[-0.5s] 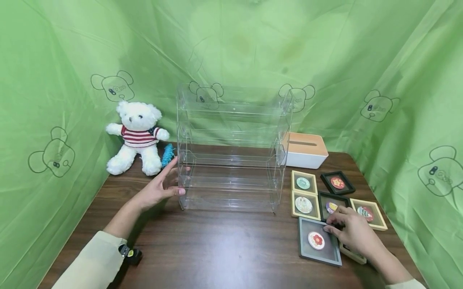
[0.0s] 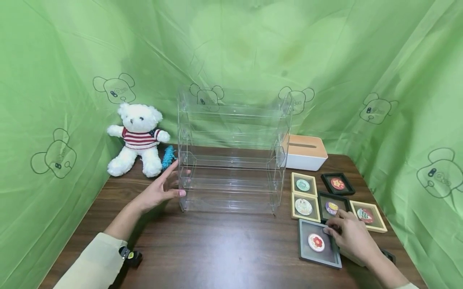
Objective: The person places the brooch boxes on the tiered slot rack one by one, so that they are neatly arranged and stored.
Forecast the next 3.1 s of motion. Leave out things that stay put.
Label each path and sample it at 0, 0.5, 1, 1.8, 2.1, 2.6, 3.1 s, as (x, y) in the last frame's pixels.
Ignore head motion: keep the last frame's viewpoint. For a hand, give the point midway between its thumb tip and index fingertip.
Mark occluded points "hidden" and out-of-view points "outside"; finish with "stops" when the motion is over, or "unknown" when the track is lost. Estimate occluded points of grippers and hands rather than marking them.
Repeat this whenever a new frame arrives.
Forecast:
gray frame box with red flower brooch: (319, 243) (318, 238) (318, 221) (314, 166) (307, 153) (288, 116) (260, 86)
right hand: (326, 232) (331, 227) (333, 209) (337, 155) (329, 138) (311, 99) (284, 72)

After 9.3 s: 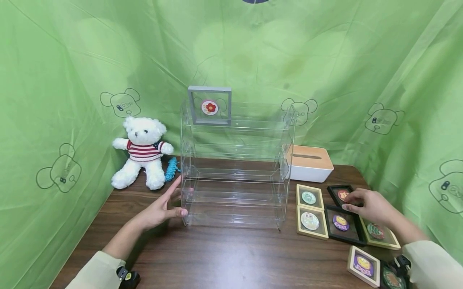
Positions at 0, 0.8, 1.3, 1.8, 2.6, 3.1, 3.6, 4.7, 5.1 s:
black frame box with purple brooch: (344, 225) (345, 225) (345, 225) (345, 221) (346, 205) (345, 174) (338, 146) (294, 80) (280, 85)
right hand: (346, 206) (349, 214) (350, 213) (353, 209) (361, 192) (365, 162) (363, 133) (322, 80) (305, 82)

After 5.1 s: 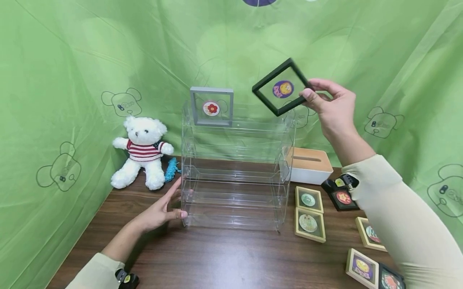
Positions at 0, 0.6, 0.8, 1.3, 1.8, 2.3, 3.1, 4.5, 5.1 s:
black frame box with purple brooch: (282, 87) (271, 107) stops
right hand: (307, 84) (284, 92) (281, 92) (281, 92) (281, 91) (287, 90) (317, 124) (316, 193) (315, 195)

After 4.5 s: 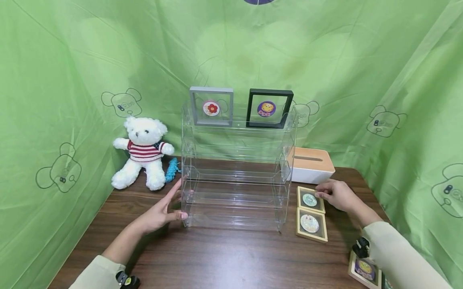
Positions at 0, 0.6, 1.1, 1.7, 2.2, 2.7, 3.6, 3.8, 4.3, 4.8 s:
yellow frame box with mint green brooch: (310, 199) (310, 199) (310, 200) (311, 197) (316, 190) (323, 177) (297, 157) (287, 154) (258, 143) (243, 135)
right hand: (317, 193) (316, 195) (316, 194) (318, 190) (326, 181) (335, 166) (311, 145) (301, 141) (269, 133) (253, 128)

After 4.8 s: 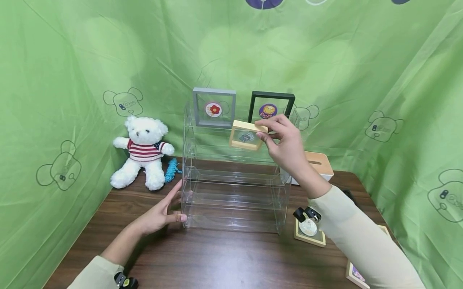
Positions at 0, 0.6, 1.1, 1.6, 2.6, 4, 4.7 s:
yellow frame box with mint green brooch: (248, 136) (226, 141) (216, 140) stops
right hand: (255, 129) (233, 132) (226, 132) (224, 132) (224, 132) (225, 131) (261, 139)

